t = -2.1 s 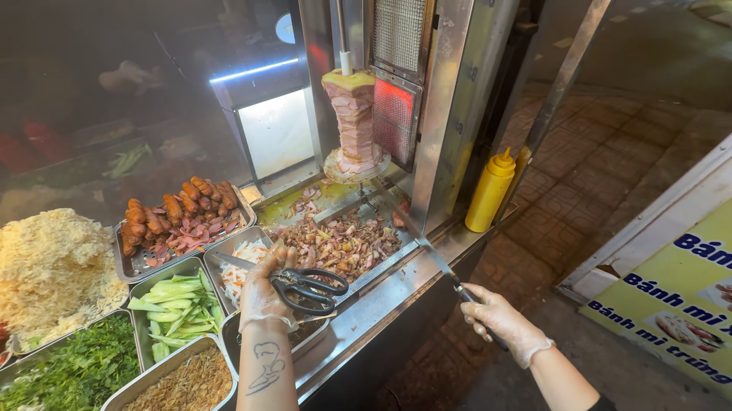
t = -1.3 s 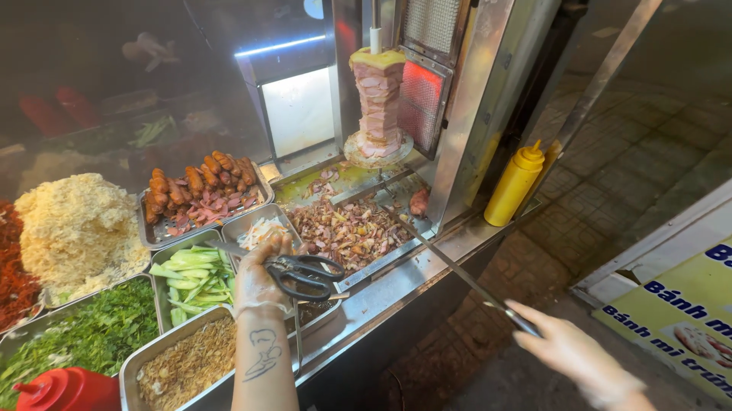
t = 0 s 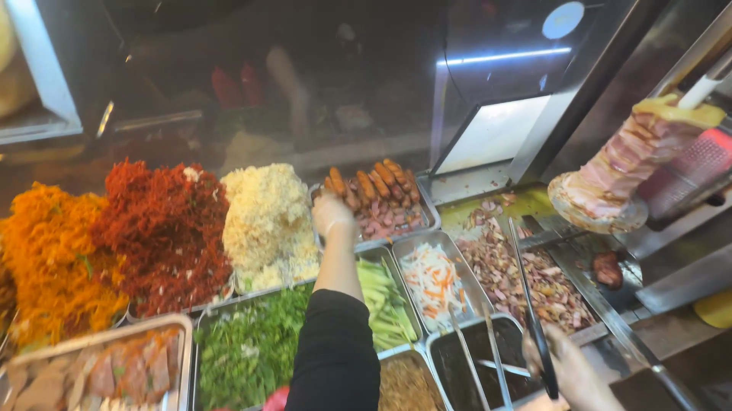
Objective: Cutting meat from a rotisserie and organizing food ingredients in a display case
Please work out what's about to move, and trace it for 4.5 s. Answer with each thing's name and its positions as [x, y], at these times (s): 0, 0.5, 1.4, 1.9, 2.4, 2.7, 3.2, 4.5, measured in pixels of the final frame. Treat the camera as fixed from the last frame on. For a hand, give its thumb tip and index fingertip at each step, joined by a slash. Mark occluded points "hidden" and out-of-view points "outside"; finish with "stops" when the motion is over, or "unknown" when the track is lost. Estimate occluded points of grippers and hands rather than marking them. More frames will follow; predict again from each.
black-handled scissors: [533, 320] [522, 340] [394, 257] [397, 259] [398, 257] [395, 256] [401, 256] [404, 254]
fried sausage: hidden [331, 204] [357, 220] [359, 229] [363, 233] [361, 225] [365, 221] [362, 219]
left hand: [333, 198]/[328, 188] [335, 202]/[329, 196] [370, 223]/[349, 203] [366, 230]/[351, 217] [369, 235]/[358, 218] [376, 236]/[360, 216] [373, 231]/[364, 213] [376, 224]/[368, 209]
right hand: [524, 346]/[524, 339] [513, 363]/[519, 346] [379, 264]/[406, 272] [383, 276]/[404, 283] [392, 267]/[414, 275] [387, 271]/[419, 277] [393, 273]/[417, 277] [407, 274]/[427, 274]

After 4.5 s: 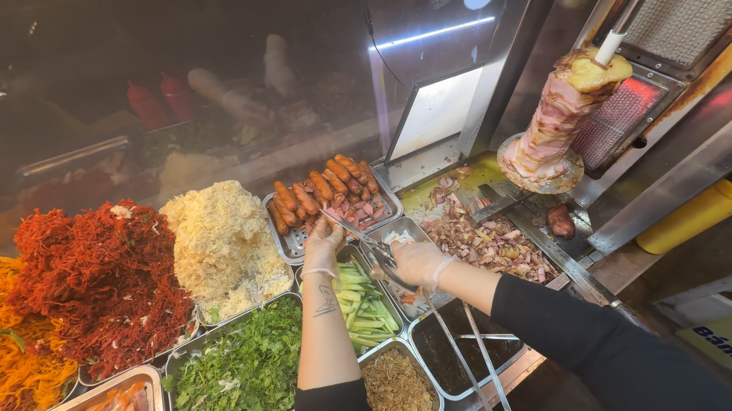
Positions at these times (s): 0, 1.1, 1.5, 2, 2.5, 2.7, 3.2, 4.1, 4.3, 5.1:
black-handled scissors: [374, 249] [376, 248] [377, 246] [377, 247] [373, 249] [370, 251] [369, 251] [384, 234] [395, 227] [419, 239]
left hand: [342, 223]/[331, 209] [335, 225]/[326, 212] [330, 224]/[323, 210] [331, 217]/[328, 208] [322, 220]/[324, 212] [324, 219]/[326, 212] [329, 217]/[328, 212] [315, 205]/[309, 192] [313, 189]/[306, 188] [313, 192]/[313, 187]
right hand: [381, 268]/[400, 263] [377, 272]/[398, 267] [384, 268]/[400, 265] [376, 270]/[400, 266] [372, 273]/[400, 264] [373, 275]/[396, 265] [376, 273]/[396, 270] [385, 255]/[400, 259] [396, 248]/[407, 254] [406, 254]/[415, 258]

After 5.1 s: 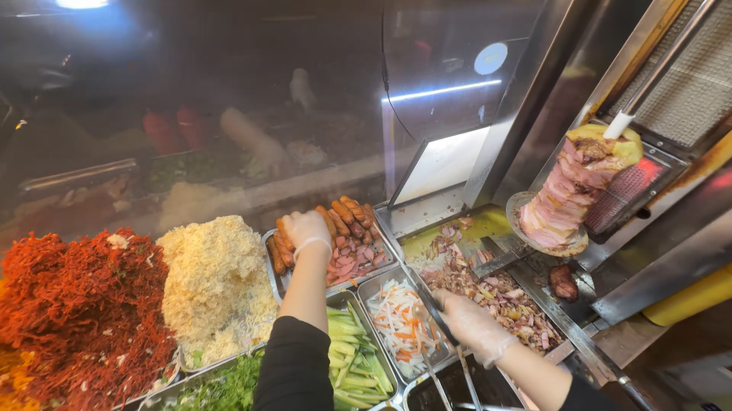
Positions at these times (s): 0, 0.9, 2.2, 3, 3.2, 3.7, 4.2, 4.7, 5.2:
black-handled scissors: [423, 296] [365, 300] [372, 298] [380, 291] stops
fried sausage: [300, 223] [327, 268] [328, 272] [328, 260] [328, 266] [334, 263] [333, 262] [329, 259] [329, 255]
left hand: [316, 232]/[316, 226] [341, 275]/[328, 255] [343, 275]/[339, 253] [335, 271]/[327, 250] [343, 271]/[330, 249] [340, 270]/[331, 252] [341, 266]/[332, 248] [329, 260]/[325, 248] [327, 256]/[324, 249]
right hand: [409, 311]/[418, 315] [361, 326]/[385, 322] [367, 327]/[397, 316] [377, 324]/[403, 317] [377, 324]/[400, 320] [381, 319]/[400, 317] [387, 315]/[399, 314] [392, 314]/[401, 310] [379, 320]/[395, 318]

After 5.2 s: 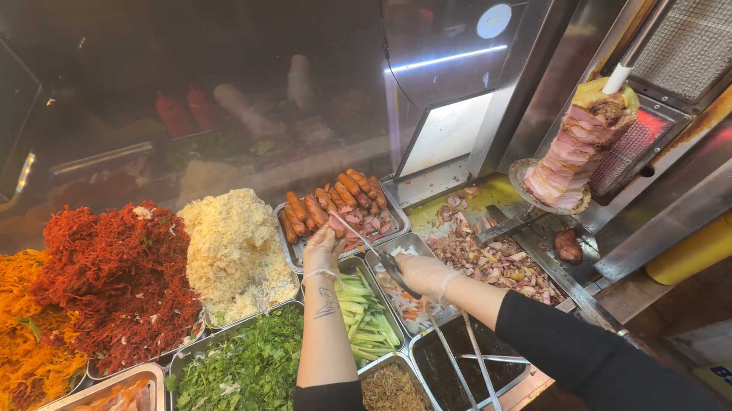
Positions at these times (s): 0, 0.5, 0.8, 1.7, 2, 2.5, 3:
black-handled scissors: [382, 257] [381, 258] [376, 256] [379, 256] [391, 256] [530, 340] [594, 305]
left hand: [333, 226]/[331, 220] [328, 226]/[329, 225] [335, 223]/[335, 224] [336, 223]/[334, 221] [335, 219]/[329, 222] [387, 242]/[383, 224] [465, 351]/[459, 324]
right hand: [382, 280]/[398, 280] [381, 282]/[401, 279] [387, 279]/[404, 275] [385, 281]/[404, 277] [392, 275]/[406, 278] [538, 363]/[557, 370] [620, 344]/[631, 338]

